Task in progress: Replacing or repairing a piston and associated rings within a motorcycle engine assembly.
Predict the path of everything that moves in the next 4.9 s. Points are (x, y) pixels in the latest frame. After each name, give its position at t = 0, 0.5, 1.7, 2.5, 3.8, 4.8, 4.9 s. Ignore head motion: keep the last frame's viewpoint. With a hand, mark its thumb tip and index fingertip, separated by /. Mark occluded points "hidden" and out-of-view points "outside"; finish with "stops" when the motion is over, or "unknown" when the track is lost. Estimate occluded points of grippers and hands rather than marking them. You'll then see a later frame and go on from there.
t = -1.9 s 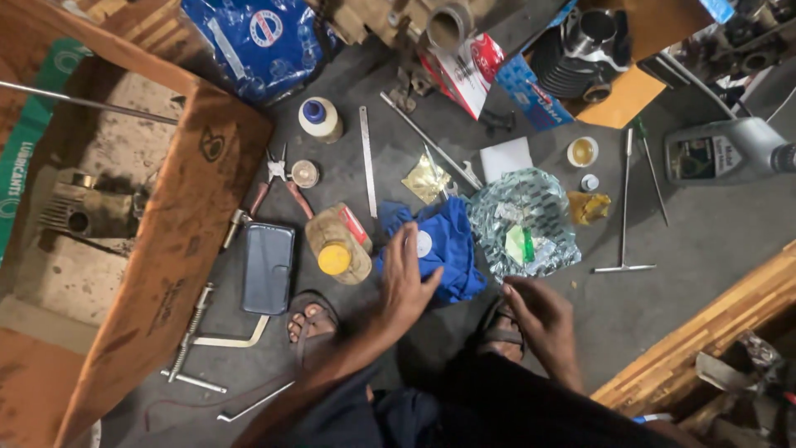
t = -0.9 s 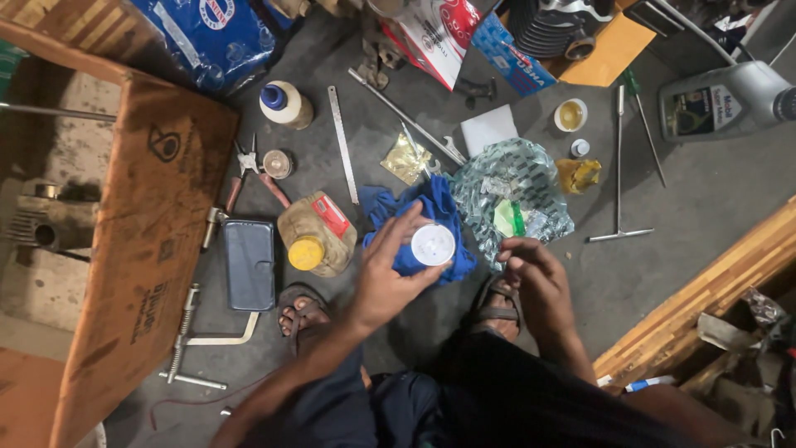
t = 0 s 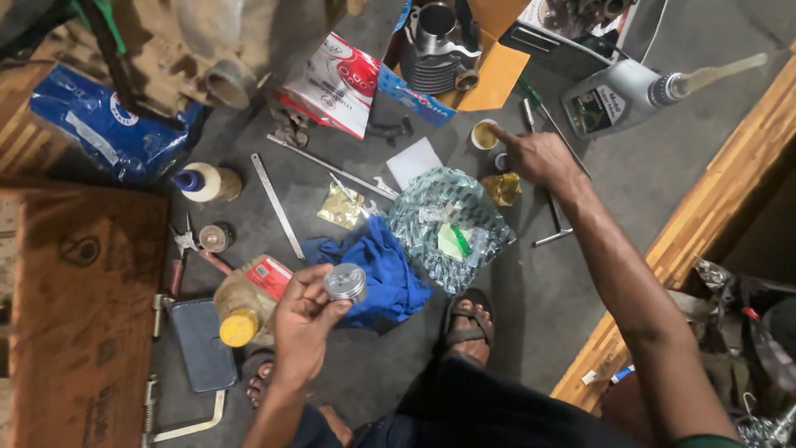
silver piston: (346, 283) (360, 273) (337, 304) (349, 322) (354, 261) (359, 286) (361, 288)
left hand: (347, 305)/(330, 269) (350, 287)/(349, 252) (332, 319)/(329, 284) (354, 346)/(337, 299) (331, 267)/(352, 257) (343, 289)/(355, 279) (345, 289)/(355, 279)
right hand: (502, 160)/(491, 125) (504, 161)/(483, 133) (398, 310)/(343, 302) (411, 308)/(360, 291) (505, 148)/(483, 135) (411, 287)/(361, 284) (406, 287)/(352, 280)

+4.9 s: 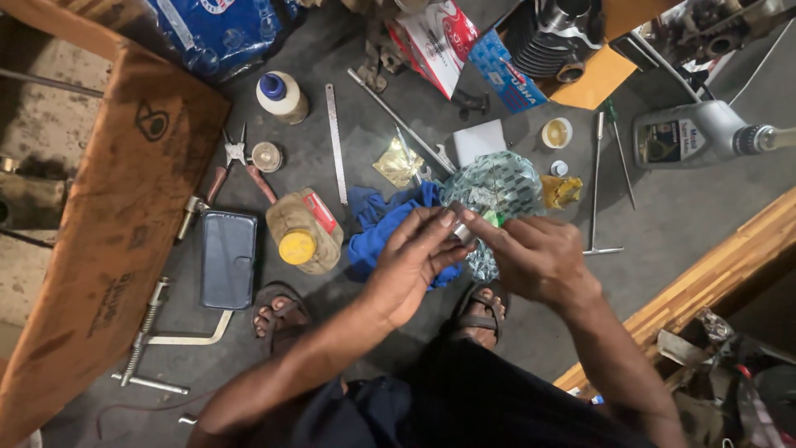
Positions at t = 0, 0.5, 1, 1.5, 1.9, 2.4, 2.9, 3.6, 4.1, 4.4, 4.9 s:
silver piston: (460, 225) (460, 225) (482, 230) (493, 270) (482, 261) (471, 233) (461, 239) (462, 232) (427, 215) (401, 191) outside
small steel piston pin: hidden hidden hidden hidden hidden (621, 150) hidden hidden (626, 132) (607, 187) (280, 77)
left hand: (443, 221)/(451, 216) (432, 217)/(463, 219) (456, 238)/(471, 208) (468, 265)/(485, 232) (461, 251)/(482, 229) (455, 253)/(466, 210) (450, 261)/(460, 220) (450, 250)/(455, 204) (425, 247)/(424, 204) (400, 229)/(386, 172) (31, 100)/outside
right hand: (501, 240)/(467, 213) (503, 239)/(483, 229) (532, 272)/(507, 221) (524, 275)/(491, 241) (542, 259)/(519, 221) (634, 152)/(634, 131) (592, 125)/(592, 115) (594, 127)/(594, 121) (635, 139)/(647, 129) (624, 203)/(637, 173) (314, 69)/(308, 29)

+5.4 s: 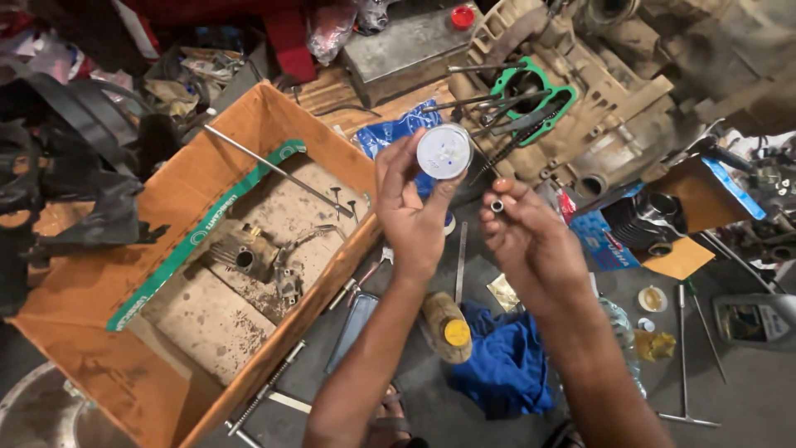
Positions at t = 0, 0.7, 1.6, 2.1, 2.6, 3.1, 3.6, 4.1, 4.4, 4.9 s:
silver piston: (444, 152) (451, 123) (455, 105) (471, 107) (475, 106) (487, 101) (490, 99) (486, 100) (481, 102) (480, 105)
small steel piston pin: (498, 205) (487, 169) hidden hidden (496, 215) (530, 166) (514, 120) (514, 120) (511, 120) (505, 121)
left hand: (459, 176)/(422, 135) (461, 150)/(431, 108) (462, 131)/(430, 93) (445, 123)/(463, 118) (456, 115)/(467, 110) (467, 118)/(479, 109) (466, 124)/(475, 110) (462, 122)/(473, 114) (457, 123)/(471, 114) (457, 126)/(469, 111)
right hand: (512, 202)/(500, 185) (503, 155)/(487, 130) (462, 124)/(467, 118) (476, 125)/(483, 112) (506, 197)/(511, 184) (535, 174)/(536, 162) (513, 134)/(526, 120) (513, 132)/(526, 117) (510, 132)/(522, 119) (501, 129)/(510, 115)

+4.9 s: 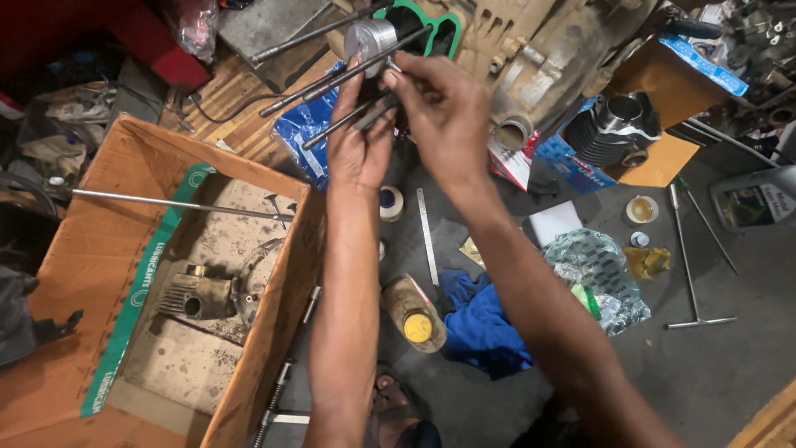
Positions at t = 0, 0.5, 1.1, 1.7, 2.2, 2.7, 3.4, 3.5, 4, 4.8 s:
silver piston: (371, 45) (371, 49) (370, 49) (374, 41) (367, 54) (373, 58) (382, 63) stops
large blue cloth: (485, 331) (485, 331) (485, 331) (485, 331) (485, 331) (485, 331) (544, 406) (557, 384) (621, 301) (587, 150)
left hand: (355, 80)/(364, 55) (352, 73)/(366, 57) (350, 72)/(366, 53) (354, 67)/(373, 54) (351, 78)/(358, 59) (335, 159)/(354, 146) (518, 394)/(543, 369) (517, 380)/(542, 360) (700, 374)/(732, 376) (336, 104)/(348, 98)
right hand: (392, 78)/(398, 56) (406, 77)/(401, 57) (399, 63)/(403, 61) (415, 85)/(400, 66) (463, 137)/(453, 113) (563, 333)/(551, 298) (581, 403)/(566, 377) (597, 413)/(580, 388) (689, 294)/(607, 257) (735, 31)/(700, 81)

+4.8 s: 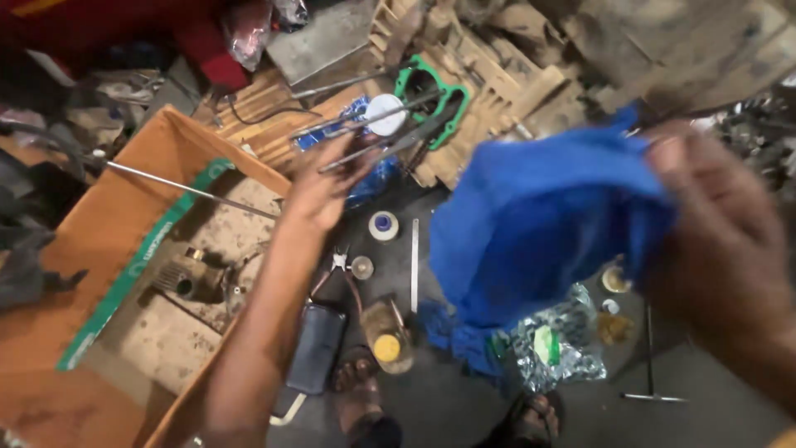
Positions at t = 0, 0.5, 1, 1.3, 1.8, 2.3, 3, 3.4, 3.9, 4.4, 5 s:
silver piston: (384, 115) (408, 91) (400, 93) (395, 94) (391, 92) (391, 113) (477, 133) stops
large blue cloth: (547, 224) (453, 155) (431, 149) (421, 151) (424, 166) (430, 171) (450, 179) stops
small zip bag with pale green slip: (546, 345) (546, 345) (546, 345) (546, 345) (546, 345) (546, 345) (546, 345) (546, 345) (546, 345) (565, 360) (521, 356)
small green-handled screwdriver: (555, 345) (555, 345) (555, 345) (555, 345) (555, 345) (555, 345) (555, 345) (604, 366) (579, 349) (583, 338) (631, 370)
left hand: (351, 141)/(363, 138) (384, 107)/(406, 101) (379, 110)/(400, 105) (380, 111)/(402, 104) (381, 110)/(402, 104) (383, 132)/(393, 121) (332, 277)/(343, 269) unknown
right hand: (653, 154)/(628, 187) (512, 163)/(503, 173) (430, 137)/(439, 135) (425, 147)/(419, 122) (435, 149)/(430, 119) (455, 174)/(453, 128) (601, 345)/(604, 336) (598, 362)/(607, 353) (578, 352)/(580, 339) (578, 354)/(585, 344) (585, 366)/(585, 355)

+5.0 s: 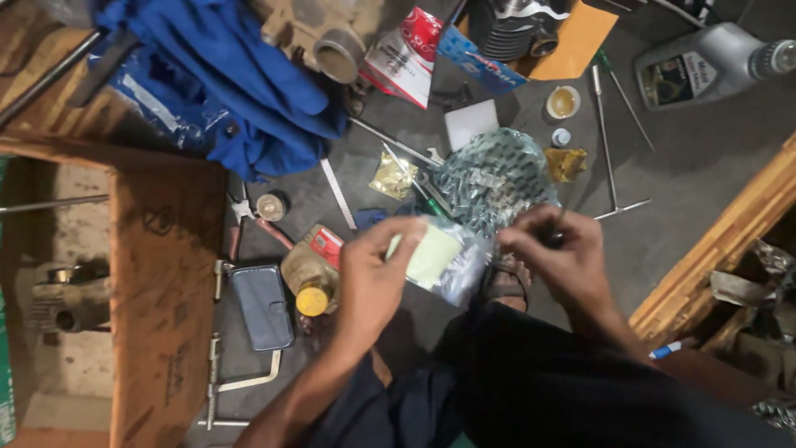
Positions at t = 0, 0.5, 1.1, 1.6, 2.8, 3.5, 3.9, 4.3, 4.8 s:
small zip bag with pale green slip: (435, 259) (430, 249) (429, 248) (433, 255) (474, 296) (474, 290) (454, 247) (451, 261) (446, 233)
small green-handled screwdriver: (547, 230) (532, 228) (523, 229) (505, 230) (501, 280) (498, 290) (473, 275) (493, 263) (519, 247)
left hand: (421, 235)/(425, 225) (437, 247)/(420, 229) (433, 246)/(429, 228) (441, 251)/(442, 230) (447, 267)/(458, 263) (444, 256)/(459, 256) (436, 251)/(435, 249) (449, 251)/(454, 237) (423, 238)/(428, 219)
right hand: (496, 252)/(495, 237) (484, 237)/(491, 225) (472, 248)/(475, 227) (469, 251)/(467, 238) (473, 282)/(468, 258) (471, 275)/(468, 256) (481, 277)/(450, 256) (476, 257)/(472, 247) (473, 256)/(462, 239)

